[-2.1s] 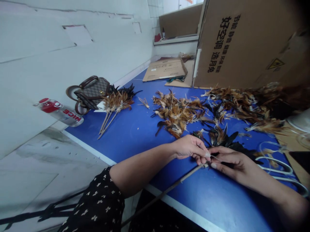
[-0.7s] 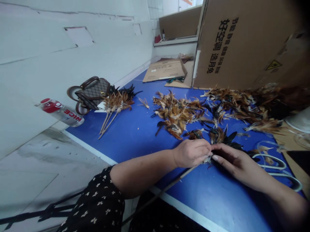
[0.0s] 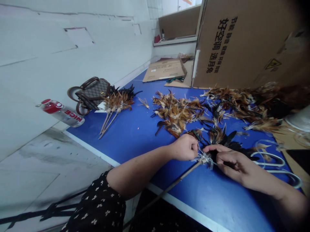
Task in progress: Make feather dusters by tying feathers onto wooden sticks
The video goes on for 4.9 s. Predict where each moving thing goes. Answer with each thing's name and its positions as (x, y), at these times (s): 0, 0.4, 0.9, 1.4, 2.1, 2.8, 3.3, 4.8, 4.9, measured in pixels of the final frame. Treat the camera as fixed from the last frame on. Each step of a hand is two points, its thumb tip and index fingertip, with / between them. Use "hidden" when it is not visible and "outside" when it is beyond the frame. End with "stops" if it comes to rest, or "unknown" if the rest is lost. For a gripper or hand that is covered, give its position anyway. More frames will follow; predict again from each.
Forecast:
wooden stick with black feathers tied on: (203, 160) (204, 158) (205, 154) (202, 148) (210, 152) (210, 154) (209, 153) (197, 147) (197, 148)
left hand: (195, 155)/(195, 155) (201, 150)/(198, 148) (219, 155)/(205, 157) (214, 150)/(205, 153) unknown
right hand: (216, 165)/(227, 173) (221, 152)/(222, 159) (223, 153)/(220, 156) (223, 155)/(221, 158) (235, 141)/(230, 152) (229, 140)/(223, 145) (229, 139)/(223, 144) (218, 153)/(220, 145) (214, 153)/(215, 142)

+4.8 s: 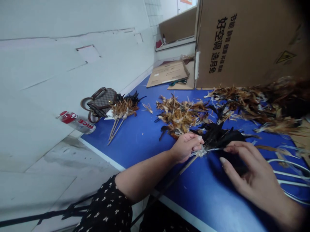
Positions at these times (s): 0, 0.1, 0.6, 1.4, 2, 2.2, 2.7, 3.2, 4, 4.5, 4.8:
wooden stick with black feathers tied on: (201, 153) (200, 154) (200, 157) (208, 166) (208, 164) (208, 164) (206, 164) (208, 168) (212, 164) (211, 164) (209, 167)
left hand: (205, 137)/(201, 143) (206, 138)/(202, 143) (206, 140)/(203, 145) (212, 149)/(207, 156) (206, 143)/(201, 151) (205, 143)/(200, 151) (218, 156)/(218, 159) (222, 164)/(218, 158) (221, 162)/(213, 159) (221, 161)/(214, 159) (220, 161)/(212, 156)
right hand: (223, 160)/(224, 151) (219, 160)/(219, 148) (217, 163)/(217, 167) (235, 157)/(243, 176) (238, 156)/(246, 177) (237, 156)/(246, 177) (210, 164)/(212, 162) (222, 153)/(216, 157) (228, 146)/(222, 152) (229, 147)/(220, 146) (230, 152)/(221, 146)

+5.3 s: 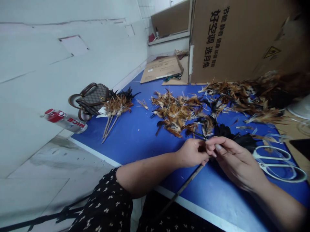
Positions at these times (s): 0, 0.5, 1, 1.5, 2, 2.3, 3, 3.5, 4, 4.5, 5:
wooden stick with black feathers tied on: (206, 161) (207, 160) (208, 160) (206, 157) (209, 159) (211, 159) (212, 159) (210, 159) (210, 159) (206, 149) (204, 145)
left hand: (217, 158)/(210, 155) (218, 154)/(212, 152) (220, 157)/(209, 151) (215, 152)/(203, 150) (210, 157)/(207, 158) (211, 158)/(211, 162) (210, 153)/(210, 157) (216, 154)/(209, 152) (215, 151)/(214, 149) (208, 140)/(203, 138) (207, 137)/(201, 138)
right hand: (215, 146)/(207, 144) (218, 155)/(211, 141) (216, 151)/(213, 153) (220, 158)/(218, 162) (212, 151)/(208, 152) (214, 150)/(211, 153) (217, 152)/(213, 155) (215, 153)/(213, 154) (212, 153)/(211, 154) (225, 145)/(223, 146) (220, 145)/(215, 136)

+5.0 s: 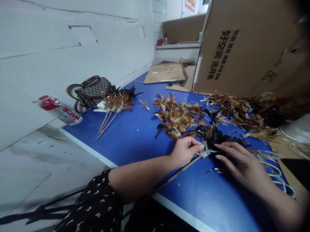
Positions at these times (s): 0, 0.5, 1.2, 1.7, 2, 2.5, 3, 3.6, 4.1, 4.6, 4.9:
wooden stick with black feathers tied on: (203, 154) (200, 158) (205, 168) (205, 167) (203, 167) (205, 170) (205, 169) (205, 167) (204, 170) stops
left hand: (208, 147)/(201, 147) (208, 145)/(200, 145) (213, 153)/(203, 153) (211, 152)/(201, 151) (216, 158)/(208, 155) (220, 171)/(210, 163) (211, 172)/(212, 178) (218, 171)/(207, 159) (210, 169)/(203, 168) (216, 170)/(209, 165) (217, 172)/(208, 164)
right hand: (220, 155)/(215, 146) (221, 159)/(223, 166) (225, 151)/(230, 168) (222, 151)/(227, 168) (208, 163)/(207, 159) (212, 156)/(208, 159) (209, 147)/(206, 154) (226, 146)/(220, 151) (214, 141)/(205, 147) (213, 165)/(208, 153) (211, 165)/(211, 165)

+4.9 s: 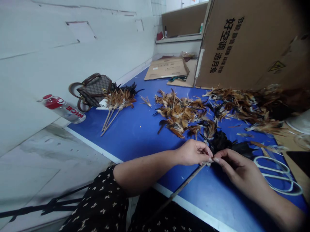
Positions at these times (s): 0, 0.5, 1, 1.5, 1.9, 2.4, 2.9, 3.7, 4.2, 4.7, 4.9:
wooden stick with black feathers tied on: (206, 163) (208, 164) (207, 165) (208, 166) (208, 166) (211, 166) (216, 166) (213, 168) (214, 166) (215, 165) (218, 161)
left hand: (221, 165)/(211, 158) (222, 165)/(210, 158) (221, 166)/(210, 160) (219, 168)/(209, 160) (212, 166)/(208, 162) (212, 163)/(211, 166) (216, 168)/(214, 171) (217, 167)/(217, 169) (213, 166)/(214, 169) (212, 165)/(210, 168) (221, 171)/(214, 155)
right hand: (215, 159)/(215, 159) (222, 163)/(222, 168) (215, 157)/(208, 150) (220, 165)/(218, 168) (219, 175)/(212, 174) (216, 159)/(212, 159) (220, 161)/(216, 163) (219, 166)/(219, 171) (221, 168)/(225, 173) (221, 167)/(225, 171) (226, 162)/(229, 165)

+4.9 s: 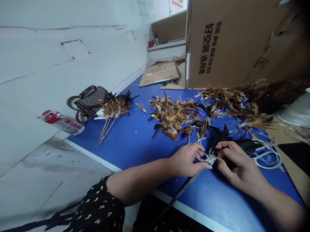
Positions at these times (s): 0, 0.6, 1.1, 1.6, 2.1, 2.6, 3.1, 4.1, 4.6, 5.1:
wooden stick with black feathers tied on: (209, 160) (211, 126) (191, 120) (188, 131) (191, 135) (185, 135) (186, 136) (154, 129) (202, 132) (208, 144)
left hand: (212, 170)/(205, 154) (227, 136)/(209, 130) (192, 144)/(193, 138) (178, 160)/(185, 155) (182, 176)/(197, 154) (175, 167)/(190, 152) (175, 160)/(178, 155) (132, 153)/(147, 147) (208, 131)/(204, 130) (109, 130)/(109, 130)
right hand: (217, 159)/(219, 162) (225, 154)/(221, 148) (216, 158)/(213, 153) (213, 156)/(212, 152) (212, 154)/(211, 150) (212, 153)/(211, 150) (212, 153)/(210, 152) (211, 155)/(209, 154) (212, 156)/(210, 157) (210, 152)/(210, 146)

